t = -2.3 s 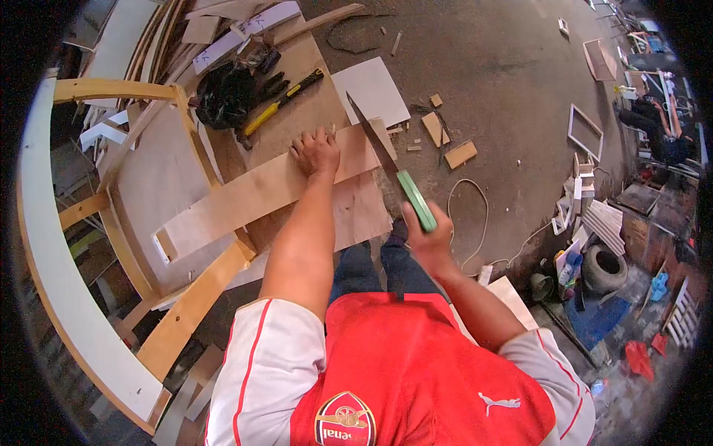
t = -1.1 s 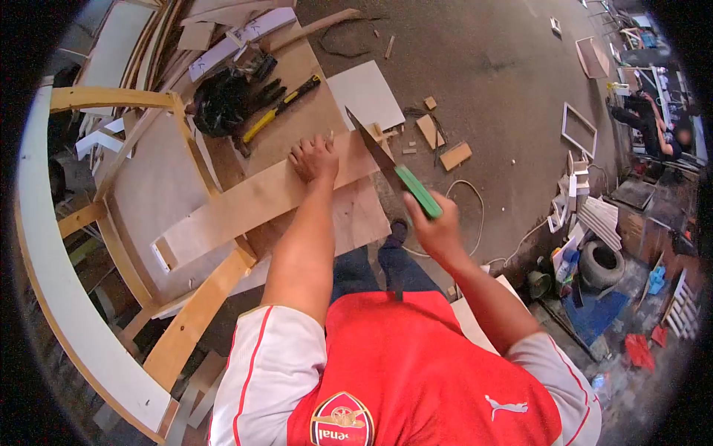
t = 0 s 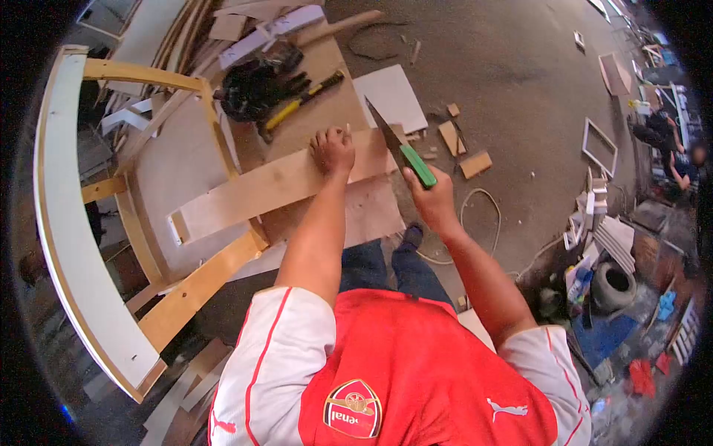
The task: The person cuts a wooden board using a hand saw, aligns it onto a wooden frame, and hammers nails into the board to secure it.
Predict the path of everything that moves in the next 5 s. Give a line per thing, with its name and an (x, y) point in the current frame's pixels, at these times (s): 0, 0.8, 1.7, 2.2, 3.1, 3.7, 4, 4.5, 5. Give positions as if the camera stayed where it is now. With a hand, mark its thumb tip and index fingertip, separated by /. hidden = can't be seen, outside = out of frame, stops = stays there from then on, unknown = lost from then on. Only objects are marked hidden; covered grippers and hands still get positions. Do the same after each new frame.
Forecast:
hand saw with green handle: (401, 148) (391, 142) (392, 142) (389, 123) (426, 181) (402, 134) (389, 122) (412, 160) (398, 135)
small dark packet: hidden (210, 83) (184, 146) (179, 147) hidden hidden hidden hidden hidden
left hand: (343, 129)/(334, 132) (221, 87)/(220, 94) (176, 152)/(182, 154) (352, 125)/(337, 119) (353, 122)/(341, 121) (352, 128)/(339, 126) (352, 118)/(338, 116) (358, 133)/(344, 130) (355, 131)/(341, 128)
right hand: (408, 173)/(416, 182) (400, 164)/(406, 176) (402, 162)/(409, 172) (401, 145)/(412, 150) (439, 212)/(442, 218) (413, 170)/(416, 177) (405, 140)/(408, 152) (427, 188)/(428, 199) (411, 154)/(412, 168)

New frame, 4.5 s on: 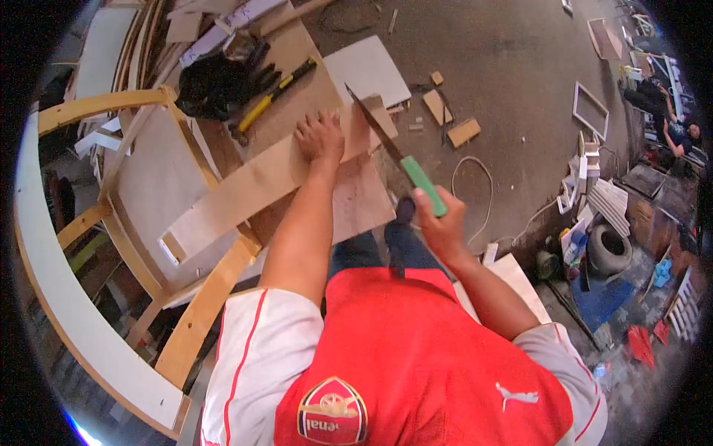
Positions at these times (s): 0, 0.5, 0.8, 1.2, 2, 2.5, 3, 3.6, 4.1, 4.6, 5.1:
hand saw with green handle: (400, 159) (383, 129) (387, 137) (393, 143) (384, 131) (405, 169) (403, 154) (404, 165) (397, 151) (386, 136) (413, 162)
left hand: (338, 124)/(323, 121) (335, 121)/(319, 120) (336, 114)/(320, 112) (334, 109)/(318, 108) (334, 118)/(318, 116) stops
right hand: (419, 190)/(420, 199) (399, 151)/(401, 164) (409, 170)/(412, 182) (410, 169)/(411, 171) (402, 154)/(406, 165) (421, 202)/(419, 206) (422, 182)/(423, 197) (423, 194)/(423, 203) (413, 180)/(414, 188) (403, 159)/(406, 170) (419, 184)/(426, 192)

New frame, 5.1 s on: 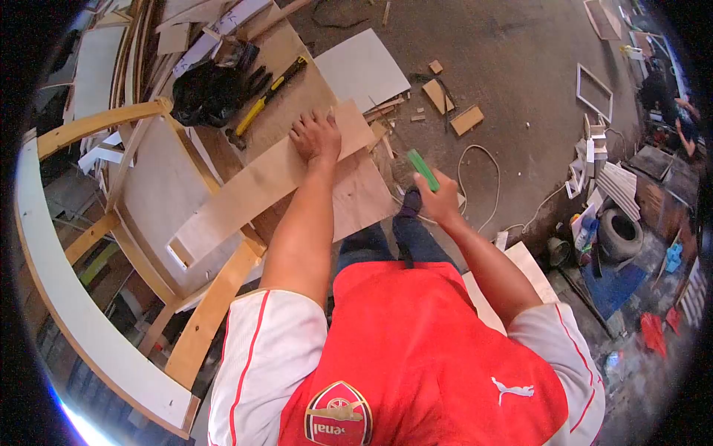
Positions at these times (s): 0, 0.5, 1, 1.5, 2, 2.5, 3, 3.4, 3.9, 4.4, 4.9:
hand saw with green handle: (410, 155) (445, 165) (403, 165) (419, 169) (380, 147) (296, 138) (288, 124) stops
long plywood board: (270, 178) (264, 189) (252, 229) (265, 225) (264, 224) (253, 224) (264, 219) (268, 215) (262, 219) (257, 214) (235, 225)
left hand: (330, 115)/(313, 112) (342, 143)/(313, 133) (290, 181)/(260, 190) (328, 179)/(318, 176) (343, 197)/(332, 180) (347, 209)/(336, 170) (343, 201)/(337, 167) (342, 201)/(337, 165) (341, 208)/(339, 171) (338, 205)/(338, 173) (338, 224)/(320, 195)
right hand: (417, 177)/(426, 185) (445, 195)/(455, 194) (421, 220)/(433, 210) (430, 222)/(442, 213) (427, 205)/(429, 188) (351, 158)/(339, 146) (339, 116)/(340, 103) (362, 153)/(383, 156) (388, 150)/(394, 148) (376, 141)/(382, 139) (346, 205)/(314, 176)

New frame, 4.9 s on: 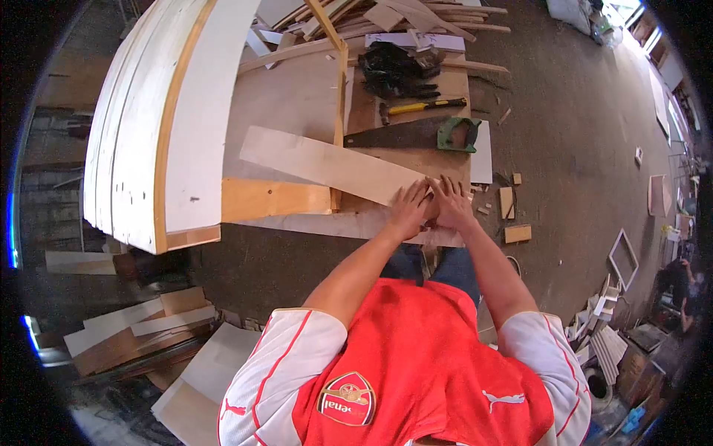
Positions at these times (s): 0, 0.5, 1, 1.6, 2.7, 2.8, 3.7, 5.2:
long plywood board: (340, 168) (360, 176) (425, 231) (392, 297) (214, 181) (219, 176) (257, 144) (257, 105)
left hand: (422, 225)/(427, 194) (373, 245)/(363, 225) (382, 241)/(384, 227) (347, 287)/(354, 285) (176, 176)/(183, 173) (182, 170)/(189, 167) (217, 146)/(224, 144) (189, 130)/(184, 134)
right hand: (434, 218)/(432, 177) (436, 238)/(432, 197) (476, 333)/(493, 305) (453, 381)/(461, 361) (234, 195)/(215, 172) (241, 177)/(224, 153) (304, 152)/(297, 135) (335, 111)/(344, 107)

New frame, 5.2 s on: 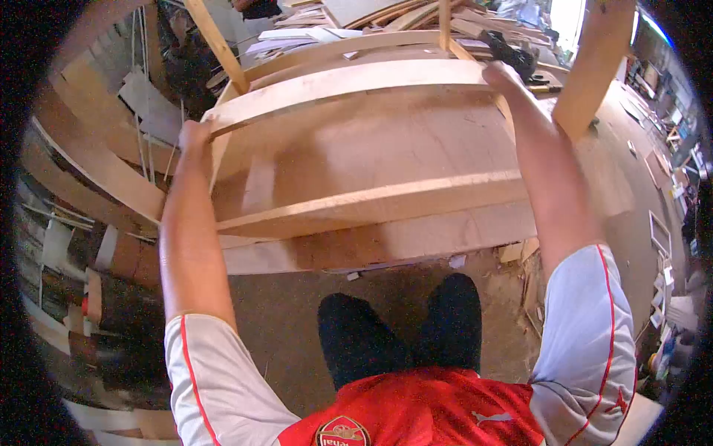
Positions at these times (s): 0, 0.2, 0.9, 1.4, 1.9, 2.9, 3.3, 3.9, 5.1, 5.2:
long plywood board: (348, 80) (349, 71) (338, 76) (337, 83) (208, 124) (301, 95) (351, 86) (341, 91) stops
wooden frame with curved slatted top: (368, 145) (368, 145) (368, 145) (368, 145) (368, 145) (368, 145) (368, 145) (352, 135) (358, 112) (359, 118)
left hand: (211, 118)/(199, 131) (208, 116)/(194, 126) (197, 123)/(195, 128) (199, 119)/(195, 126) (209, 125)/(205, 129) unknown
right hand: (488, 71)/(490, 74) (490, 65)/(490, 68) (476, 66)/(475, 73) (491, 67)/(495, 72) (495, 69)/(502, 73) unknown

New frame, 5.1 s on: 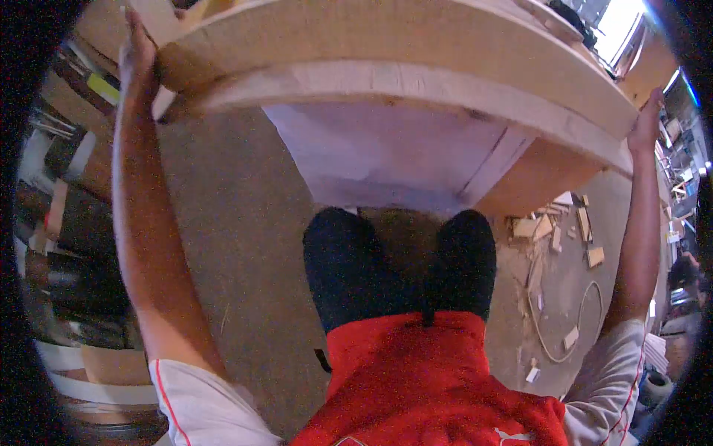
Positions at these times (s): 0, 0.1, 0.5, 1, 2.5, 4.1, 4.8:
wooden frame with curved slatted top: (401, 28) (400, 37) (416, 32) (420, 5) (430, 15) outside outside
left hand: (128, 10)/(161, 8) (130, 13)/(162, 9) (129, 22)/(155, 19) (105, 50)/(128, 35) (99, 79)/(126, 63) outside unknown
right hand: (652, 91)/(641, 83) (653, 93)/(642, 85) (655, 96)/(633, 83) (667, 106)/(638, 91) (675, 122)/(661, 110) (666, 131)/(668, 125) unknown

